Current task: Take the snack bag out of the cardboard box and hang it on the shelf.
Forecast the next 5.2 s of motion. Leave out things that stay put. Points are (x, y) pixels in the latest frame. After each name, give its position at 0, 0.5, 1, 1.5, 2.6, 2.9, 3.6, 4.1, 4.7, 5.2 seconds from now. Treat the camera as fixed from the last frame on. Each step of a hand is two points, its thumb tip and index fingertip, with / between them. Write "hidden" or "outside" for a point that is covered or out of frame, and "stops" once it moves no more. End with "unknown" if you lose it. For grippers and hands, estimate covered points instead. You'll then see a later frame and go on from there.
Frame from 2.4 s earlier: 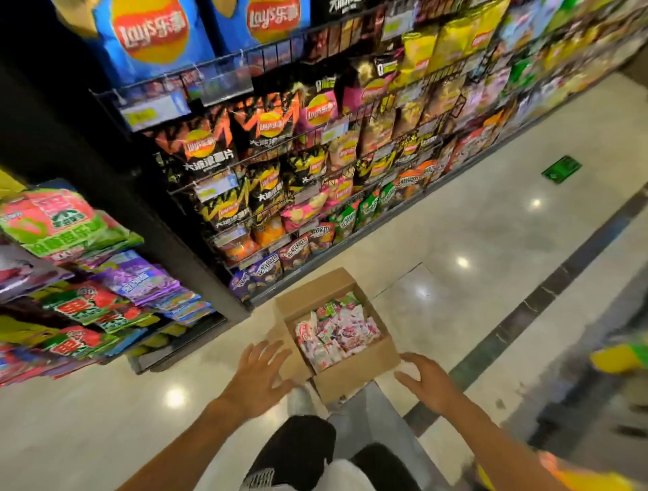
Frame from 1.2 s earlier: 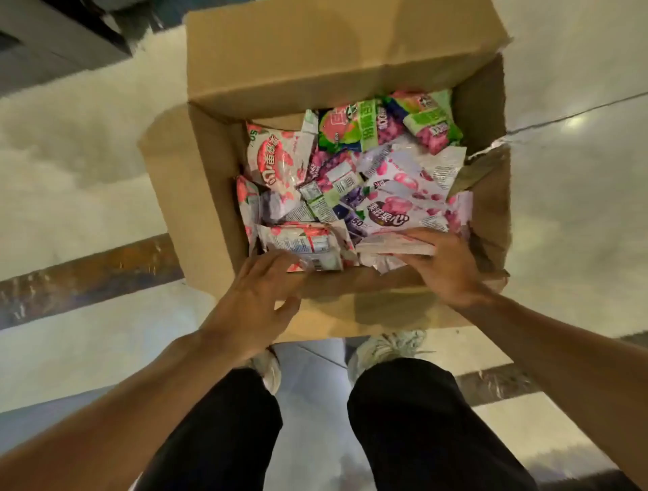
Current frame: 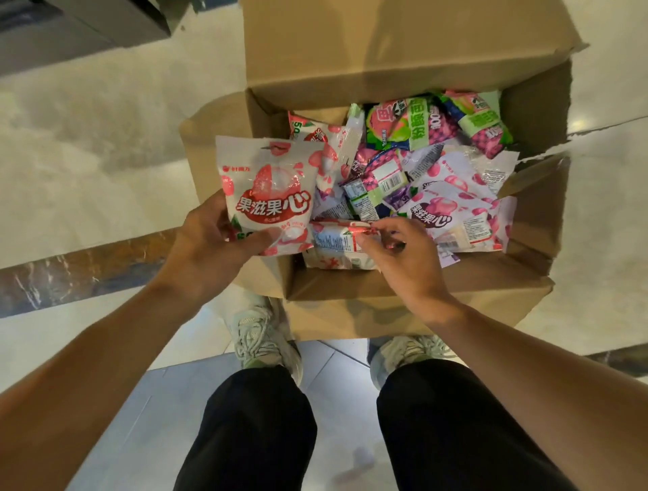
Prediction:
pink and white candy bag: (269, 194) (273, 216) (251, 274) hidden hidden hidden hidden hidden hidden hidden
pink and white candy bag: (341, 245) (342, 250) (376, 306) hidden hidden hidden hidden hidden hidden hidden
left hand: (279, 234)/(265, 194) (278, 250)/(261, 209) (266, 324)/(245, 270) unknown
right hand: (362, 236)/(373, 227) (326, 275)/(343, 277) (365, 326)/(380, 313) unknown

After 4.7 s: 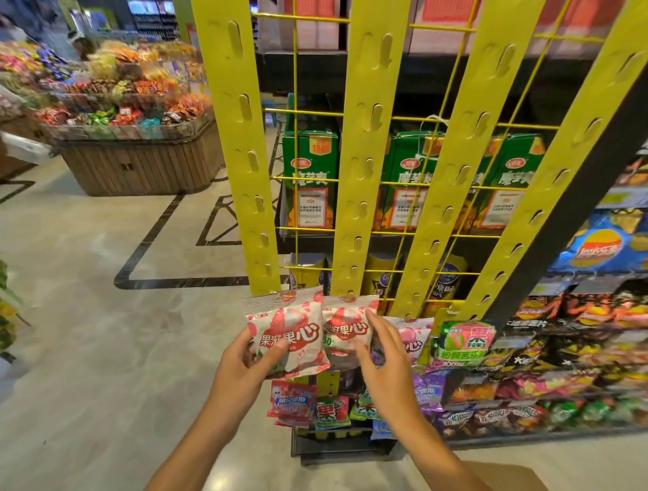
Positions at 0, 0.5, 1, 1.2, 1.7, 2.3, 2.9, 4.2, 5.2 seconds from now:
pink and white candy bag: (288, 334) (335, 333) (372, 323) (371, 319) (360, 323) (351, 306) stops
pink and white candy bag: (347, 328) (348, 340) (349, 353) stops
left hand: (285, 341)/(282, 324) (329, 344)/(327, 326) (346, 277)/(339, 249) (351, 275)/(353, 259) (340, 289)/(346, 273) (319, 329)/(307, 281) outside/(462, 472) outside outside
right hand: (356, 342)/(363, 311) (347, 342)/(351, 317) (386, 323)/(387, 306) (386, 319)/(388, 299) (374, 318)/(376, 301) (370, 370)/(383, 342) outside outside outside

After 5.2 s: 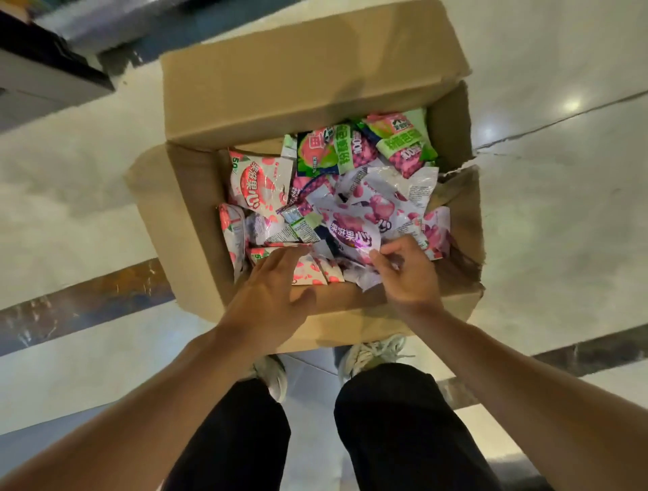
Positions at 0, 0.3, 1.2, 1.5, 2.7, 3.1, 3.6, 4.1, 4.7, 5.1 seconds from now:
purple grape candy bag: (349, 233) (337, 232) (296, 220) (285, 258) hidden hidden hidden hidden hidden hidden
purple grape candy bag: (383, 205) (383, 205) (368, 209) (414, 228) hidden hidden hidden hidden hidden hidden
left hand: (314, 289)/(309, 250) (329, 275)/(324, 226) (295, 243)/(285, 221) (282, 282)/(271, 247) unknown
right hand: (371, 254)/(380, 255) (365, 268)/(377, 272) (369, 226)/(377, 243) (411, 258)/(423, 259) unknown

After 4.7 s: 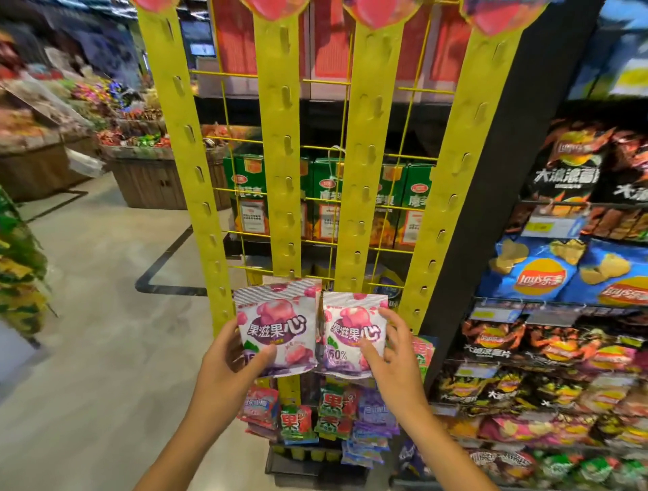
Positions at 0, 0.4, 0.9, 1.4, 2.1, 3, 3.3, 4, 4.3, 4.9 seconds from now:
purple grape candy bag: (277, 326) (285, 313) (296, 313) (333, 328) (366, 331) (357, 343) (353, 324) stops
purple grape candy bag: (353, 333) (350, 328) (351, 336) (350, 346) (349, 359) stops
left hand: (274, 352)/(262, 317) (275, 330)/(265, 296) (283, 330)/(278, 298) (314, 339)/(310, 305) (339, 274)/(343, 261) (342, 314)/(341, 296) (333, 315)/(334, 282) outside/(323, 477) outside outside
right hand: (362, 341)/(377, 309) (354, 332)/(370, 303) (342, 355)/(358, 318) (340, 336)/(347, 314) (370, 334)/(367, 328) (364, 347)/(377, 328) (377, 381)/(390, 340) outside outside outside

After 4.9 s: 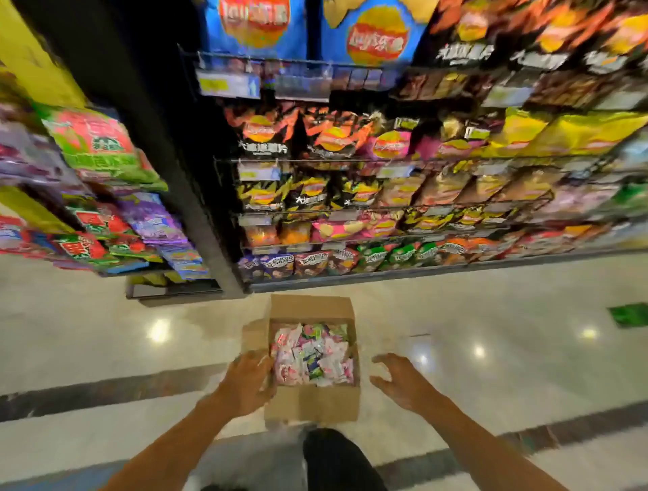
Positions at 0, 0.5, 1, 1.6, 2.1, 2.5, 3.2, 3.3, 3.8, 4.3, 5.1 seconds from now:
pink and white candy bag: hidden hidden (302, 369) (317, 365) (329, 363) (334, 357) (359, 328) (359, 334) (309, 361) (16, 330) outside
pink and white candy bag: hidden hidden hidden (297, 371) (296, 380) (301, 368) (302, 315) (289, 314) (209, 348) outside hidden
left hand: (270, 413)/(269, 380) (292, 393)/(291, 382) (292, 376)/(292, 368) (289, 376)/(291, 364) (291, 379)/(293, 368) (298, 367)/(297, 363) (298, 312)/(304, 315) (285, 308)/(295, 310) (217, 372)/(214, 333) outside outside
right hand: (363, 371)/(372, 364) (358, 385)/(359, 378) (314, 378)/(316, 369) (324, 371)/(324, 371) (330, 370)/(335, 367) (336, 362)/(338, 364) (372, 329)/(360, 331) (373, 332)/(360, 332) (315, 358)/(311, 343) (55, 314)/(86, 287) outside

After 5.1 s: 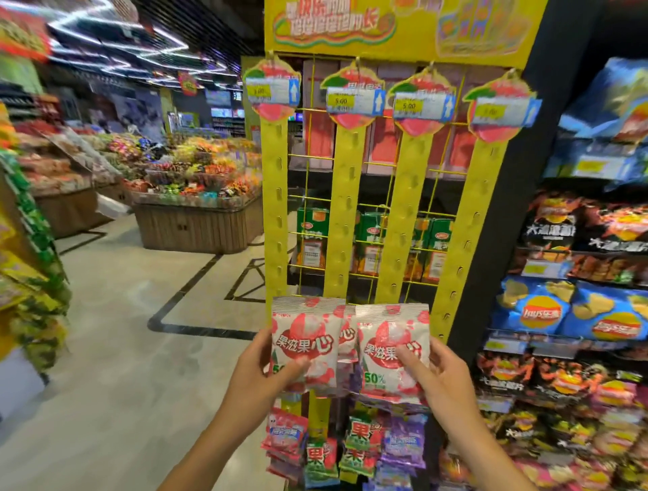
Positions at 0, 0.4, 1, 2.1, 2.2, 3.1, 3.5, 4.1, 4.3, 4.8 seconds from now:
pink and white candy bag: (392, 351) (399, 309) (391, 299) (385, 304) (384, 304) (355, 283) (352, 282) (342, 291) (340, 290) (333, 283)
pink and white candy bag: (306, 343) (340, 300) (336, 310) (337, 300) (337, 303) (328, 311) stops
left hand: (307, 362)/(294, 326) (336, 315)/(313, 269) (337, 323)/(328, 292) (341, 312)/(330, 280) (340, 314)/(329, 283) (336, 284)/(331, 264) (338, 255)/(336, 246) (328, 266)/(331, 247) (325, 269)/(330, 247) (318, 315)/(327, 290)
right hand: (399, 351)/(399, 337) (405, 310)/(407, 299) (396, 302)/(398, 292) (390, 306)/(392, 295) (389, 306)/(392, 296) (360, 286)/(359, 279) (358, 284)/(360, 271) (347, 291)/(355, 286) (345, 294)/(358, 285) (373, 366)/(376, 340)

